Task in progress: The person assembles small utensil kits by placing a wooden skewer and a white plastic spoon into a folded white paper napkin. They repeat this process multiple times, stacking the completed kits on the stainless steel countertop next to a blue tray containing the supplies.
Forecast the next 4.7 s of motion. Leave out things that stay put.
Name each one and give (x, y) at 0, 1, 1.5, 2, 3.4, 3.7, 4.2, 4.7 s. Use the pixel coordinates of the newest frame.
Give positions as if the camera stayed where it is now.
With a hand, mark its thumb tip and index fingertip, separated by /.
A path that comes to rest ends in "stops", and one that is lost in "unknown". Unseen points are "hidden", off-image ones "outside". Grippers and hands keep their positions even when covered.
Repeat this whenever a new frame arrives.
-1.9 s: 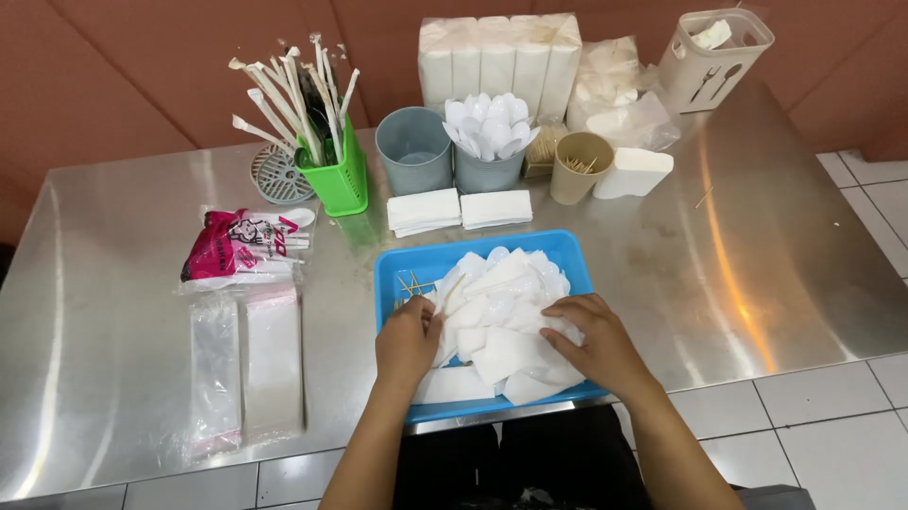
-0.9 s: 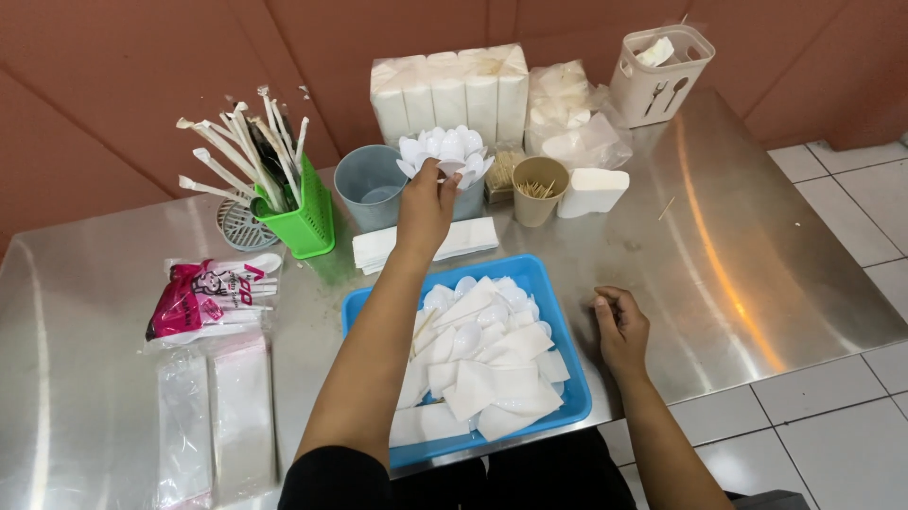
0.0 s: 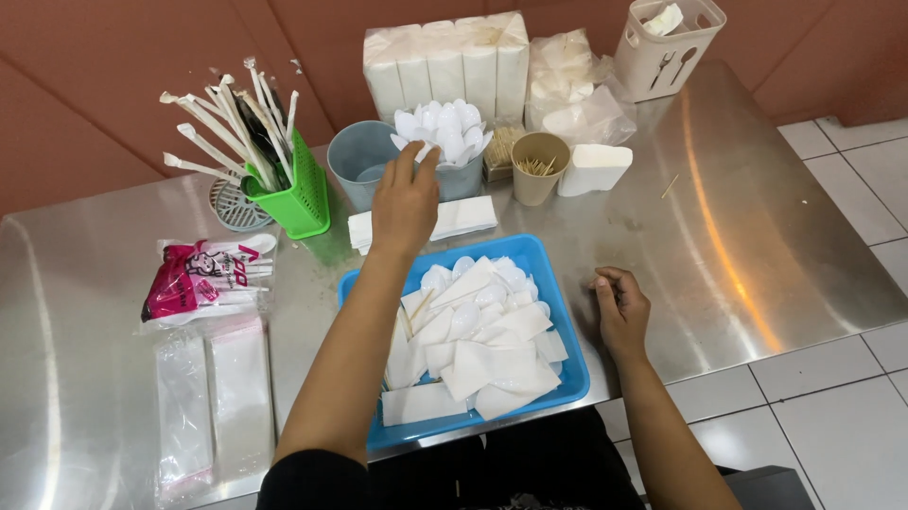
white plastic spoon: hidden (448, 275) (430, 117) hidden hidden hidden hidden hidden
left hand: (430, 181)/(433, 152) (441, 278)/(445, 261) (411, 127)/(424, 96) (449, 180)/(440, 138) (390, 154)/(401, 156) (387, 151)/(393, 150) (397, 156)/(404, 154) (418, 163)/(423, 161)

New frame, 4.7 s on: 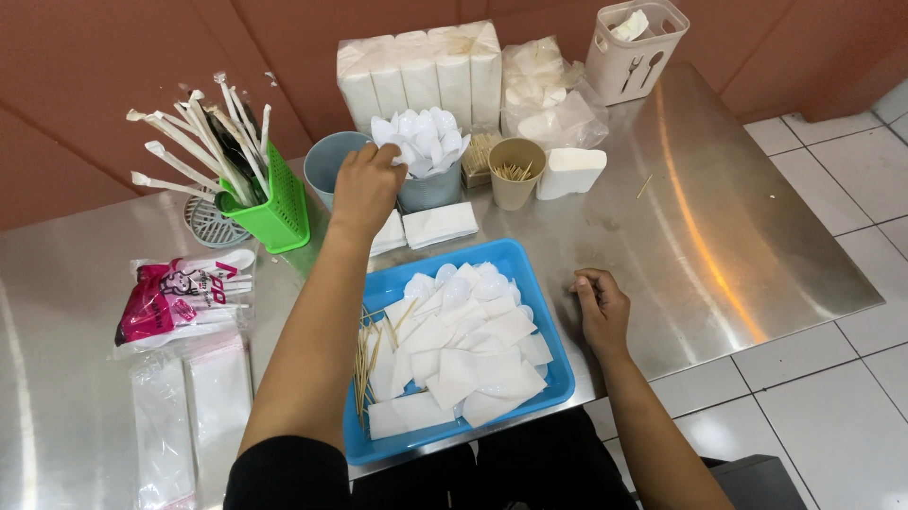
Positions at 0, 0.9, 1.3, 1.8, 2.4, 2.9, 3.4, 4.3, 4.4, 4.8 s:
white plastic spoon: hidden (418, 289) (395, 280) (380, 171) (416, 127) hidden hidden hidden hidden hidden
white plastic spoon: hidden hidden hidden hidden hidden hidden hidden (472, 236) (445, 209) (376, 97)
left hand: (395, 173)/(401, 171) (409, 286)/(409, 276) (380, 263)/(384, 257) (346, 149)/(344, 149) (396, 119)/(398, 128) (394, 141)/(398, 152) (468, 216)/(479, 209) (459, 234)/(481, 216) (436, 196)/(461, 175) (344, 96)/(367, 58)

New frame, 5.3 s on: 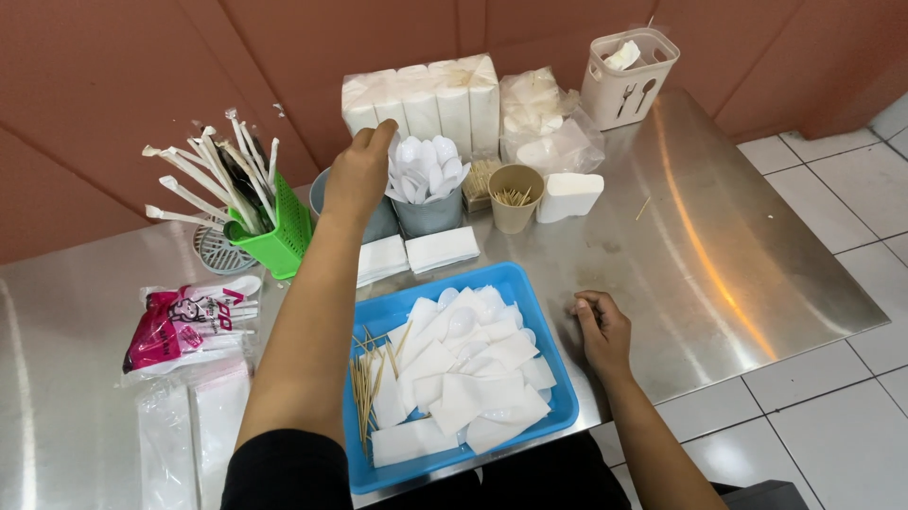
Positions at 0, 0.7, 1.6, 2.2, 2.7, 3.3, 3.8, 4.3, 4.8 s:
white plastic spoon: hidden hidden (460, 253) (445, 169) (440, 181) hidden hidden hidden hidden
white plastic spoon: hidden hidden hidden hidden hidden hidden (456, 281) (424, 182) (420, 164)
left hand: (374, 147)/(389, 127) (364, 139)/(384, 126) (378, 204)/(385, 182) (366, 354)/(362, 336) (364, 353)/(359, 333) (363, 352)/(359, 336) (343, 355)/(341, 332) (316, 351)/(307, 326) (317, 350)/(316, 333)
right hand: (582, 298)/(576, 295) (569, 294)/(569, 287) (497, 233)/(484, 227) (490, 162)/(470, 163) (472, 179)/(459, 185) (450, 300)/(447, 272) (471, 265)/(466, 256) (446, 160)/(439, 170) (420, 177)/(422, 186)

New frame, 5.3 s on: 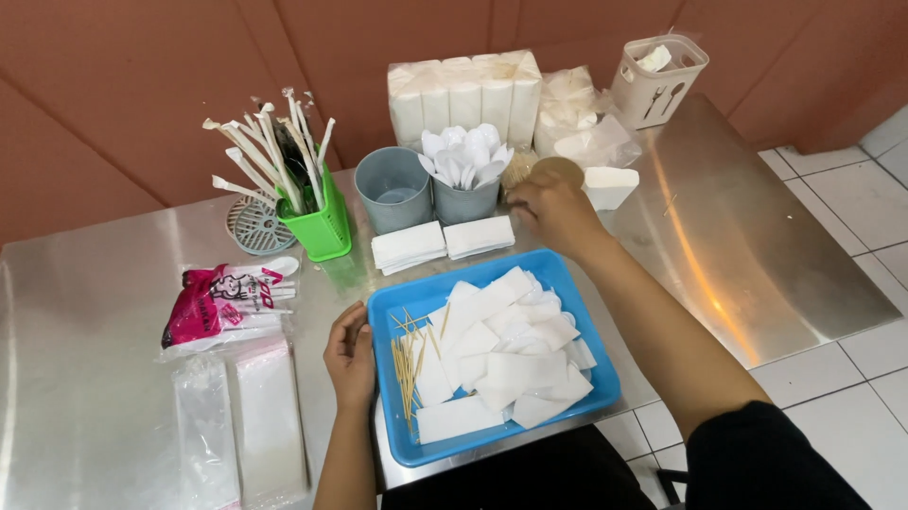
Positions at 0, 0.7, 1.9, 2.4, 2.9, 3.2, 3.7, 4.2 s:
white plastic spoon: hidden hidden (528, 149) (478, 156) (476, 153) (475, 147) hidden hidden
right hand: (516, 210)/(513, 202) (529, 328)/(525, 324) (564, 125)/(560, 132) (492, 153)/(487, 159) (486, 168)/(475, 164) (489, 164)/(478, 161) (496, 176)/(492, 156) (550, 317)/(544, 316)

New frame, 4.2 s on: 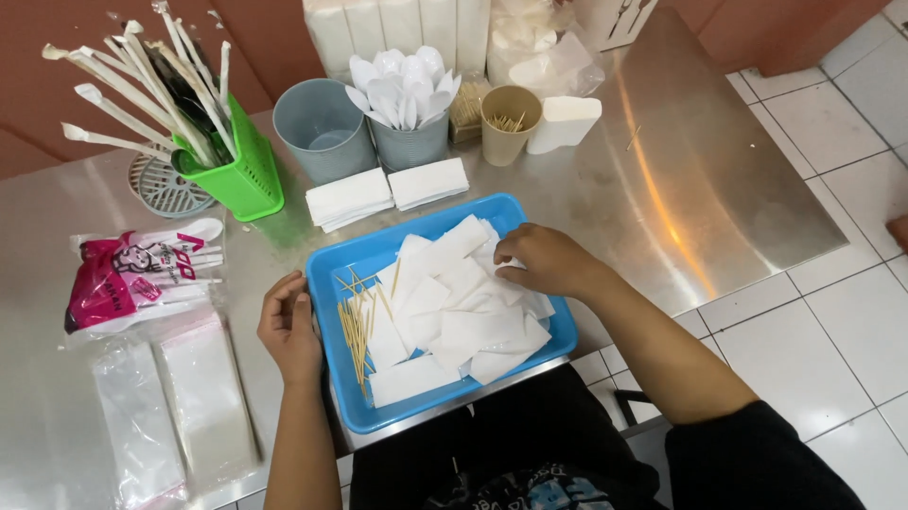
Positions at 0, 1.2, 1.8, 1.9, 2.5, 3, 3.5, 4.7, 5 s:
stack of folded white napkins: (482, 331) (484, 320) (468, 317) (433, 308) (380, 320) (427, 348) (419, 349) (328, 329) (359, 326)
folded white paper napkin: hidden hidden hidden (493, 319) (474, 319) (429, 344) (417, 346) hidden hidden
folded white paper napkin: (413, 380) (413, 380) (413, 380) (413, 380) (413, 380) hidden hidden (421, 339) (423, 354)
left hand: (301, 293)/(301, 282) (471, 335)/(462, 294) (486, 325)/(481, 314) (444, 312)/(435, 307) (380, 314)/(394, 301) (401, 326)/(421, 324) (386, 321)/(431, 313) (330, 330)/(339, 315) (358, 325)/(376, 315)
right hand: (505, 270)/(499, 268) (511, 334)/(514, 305) (494, 311)/(488, 309) (494, 291)/(487, 281) (500, 300)/(492, 297) (418, 321)/(412, 321) (398, 310)/(393, 308) (448, 312)/(438, 315) (425, 318)/(414, 332)

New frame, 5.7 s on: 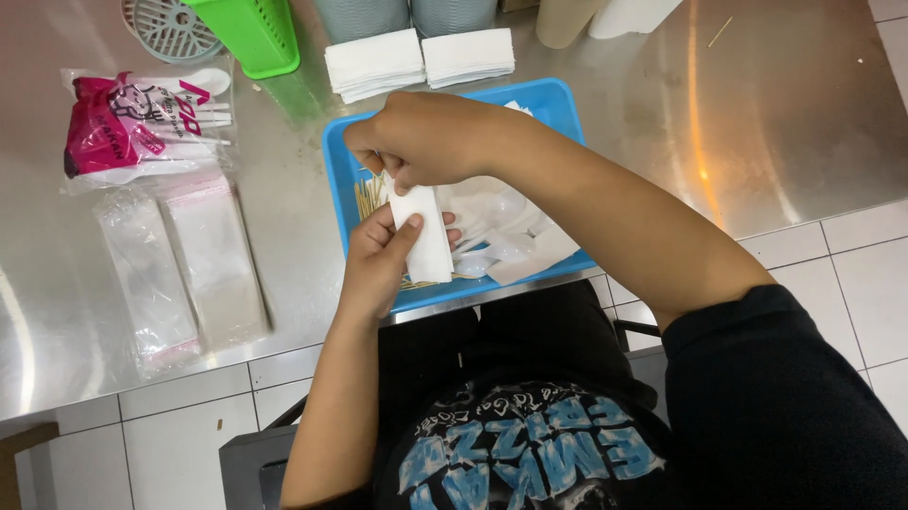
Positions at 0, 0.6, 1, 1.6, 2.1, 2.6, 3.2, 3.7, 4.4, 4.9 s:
stack of folded white napkins: (421, 229) (392, 216) (307, 230) (322, 235) (343, 229) (368, 213) (407, 227) (391, 211) (363, 200) (347, 149)
folded white paper napkin: hidden hidden hidden (445, 202) (457, 181) (450, 211) (405, 223) hidden hidden hidden
left hand: (420, 216)/(434, 203) (392, 208)/(403, 199) (303, 228)/(315, 224) (318, 230)/(331, 222) (340, 227)/(352, 216) (357, 210)/(377, 195) (383, 206)/(412, 194) (383, 205)/(397, 189) (342, 189)/(370, 170) (360, 144)/(354, 132)
right hand: (408, 180)/(388, 170) (361, 169)/(354, 142) (412, 191)/(411, 185) (465, 194)/(456, 176) (471, 161)/(460, 153) (479, 195)/(455, 201) (391, 181)/(375, 176) (363, 139)/(359, 128) (369, 283)/(371, 187) (593, 158)/(610, 111)

